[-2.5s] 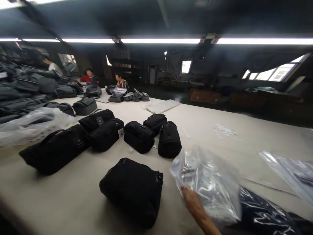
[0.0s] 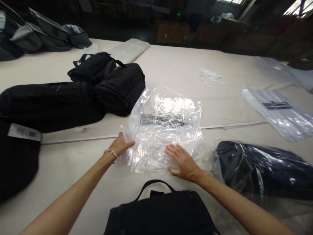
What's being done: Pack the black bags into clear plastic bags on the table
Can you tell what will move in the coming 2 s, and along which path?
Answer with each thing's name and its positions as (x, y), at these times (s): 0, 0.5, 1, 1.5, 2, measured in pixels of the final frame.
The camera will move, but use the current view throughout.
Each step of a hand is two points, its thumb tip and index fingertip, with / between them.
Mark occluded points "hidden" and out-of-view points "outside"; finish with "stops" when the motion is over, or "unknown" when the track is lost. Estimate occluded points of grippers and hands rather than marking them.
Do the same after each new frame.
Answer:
stack of clear plastic bags: (164, 131) (173, 104) stops
single clear plastic bag: hidden hidden (186, 116) (210, 127) (215, 125)
left hand: (135, 140)/(128, 134) (157, 112)/(153, 112) (157, 141)/(162, 126) (172, 147)/(186, 130) (183, 131)/(181, 132)
right hand: (170, 165)/(164, 149) (183, 119)/(182, 122) (169, 141)/(170, 132) (223, 159)/(221, 150) (227, 154)/(223, 155)

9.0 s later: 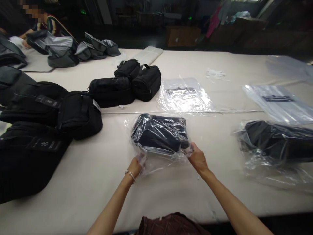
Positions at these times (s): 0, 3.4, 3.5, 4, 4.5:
black toiletry bag with handle: (160, 134) (236, 126) stops
single clear plastic bag: (159, 140) (234, 132) stops
black toiletry bag with handle and tag: (146, 83) (146, 94) (144, 107) (171, 180) (173, 190)
left hand: (146, 157)/(144, 159) (141, 89)/(141, 92) (140, 104)/(140, 108) (147, 185)/(156, 181) (160, 175)/(164, 167)
right hand: (184, 148)/(188, 147) (176, 146)/(173, 140) (178, 145)/(175, 138) (189, 138)/(181, 137) (177, 162)/(163, 163)

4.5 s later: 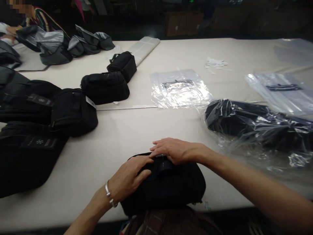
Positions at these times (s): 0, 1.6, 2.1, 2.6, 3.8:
black toiletry bag with handle and tag: (164, 184) (163, 181) (163, 159) (163, 144) (163, 144)
right hand: (167, 157)/(153, 158) (190, 152)/(181, 154) unknown

